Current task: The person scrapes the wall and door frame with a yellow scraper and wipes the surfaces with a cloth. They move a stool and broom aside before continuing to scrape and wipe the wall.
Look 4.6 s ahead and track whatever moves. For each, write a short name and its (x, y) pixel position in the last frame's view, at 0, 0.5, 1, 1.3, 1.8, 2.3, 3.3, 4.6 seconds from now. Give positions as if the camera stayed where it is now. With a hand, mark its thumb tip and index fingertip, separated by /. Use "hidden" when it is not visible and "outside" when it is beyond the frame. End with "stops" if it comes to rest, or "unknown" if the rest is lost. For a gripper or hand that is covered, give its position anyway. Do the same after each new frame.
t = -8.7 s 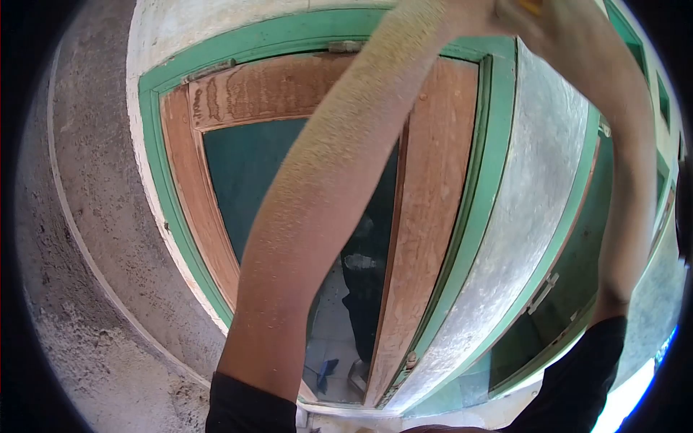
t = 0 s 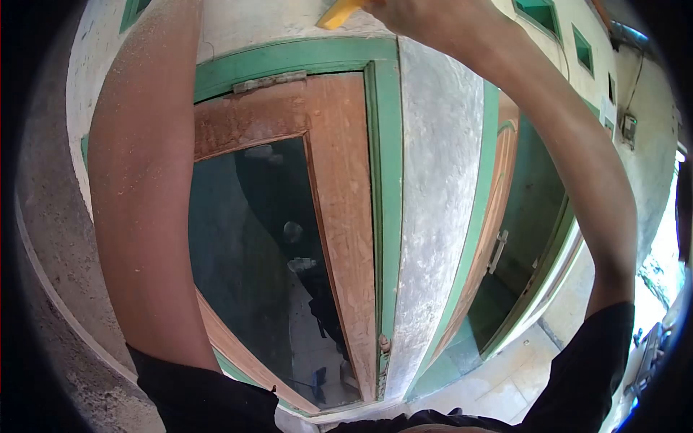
yellow scraper: hidden hidden (446, 96) (472, 246) (441, 323) (439, 332) (399, 342) (318, 389)
grey-brown folded cloth: hidden hidden (519, 81) hidden hidden hidden (531, 91) hidden

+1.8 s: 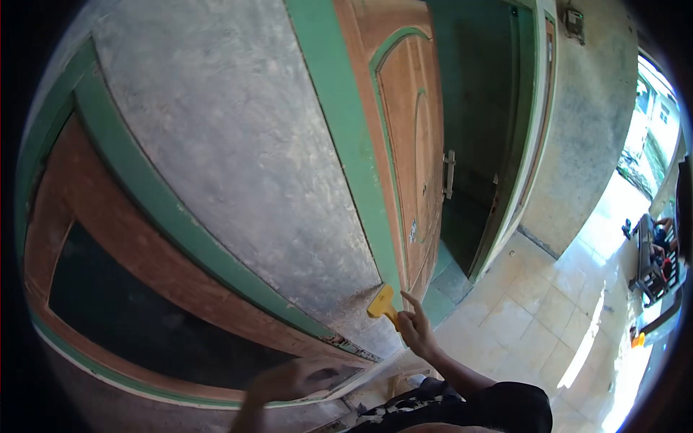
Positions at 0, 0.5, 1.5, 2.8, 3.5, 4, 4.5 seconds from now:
yellow scraper: (383, 305) (387, 314) (330, 352) (289, 400) (233, 400) (234, 392) (240, 394)
left hand: (333, 384)/(339, 367) (398, 328)/(402, 320) (343, 354)/(346, 357) (294, 408)/(293, 401) (245, 401)/(251, 406) (247, 394)/(253, 401) (253, 395)/(257, 404)
right hand: (399, 315)/(404, 292) (400, 326)/(410, 290) outside unknown

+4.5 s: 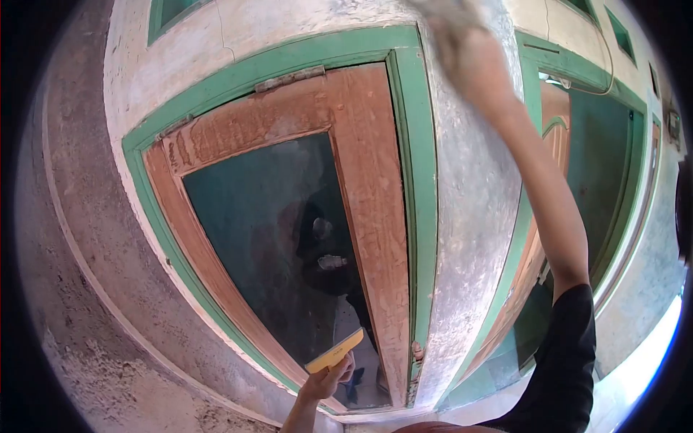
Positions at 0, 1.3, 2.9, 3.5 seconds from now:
yellow scraper: (335, 354) (318, 374) hidden (336, 360)
grey-brown folded cloth: (446, 26) (367, 50) hidden (447, 181)
left hand: (349, 358)/(344, 369) (330, 377)/(332, 386) unknown
right hand: (419, 18)/outside (325, 21)/(317, 3) unknown

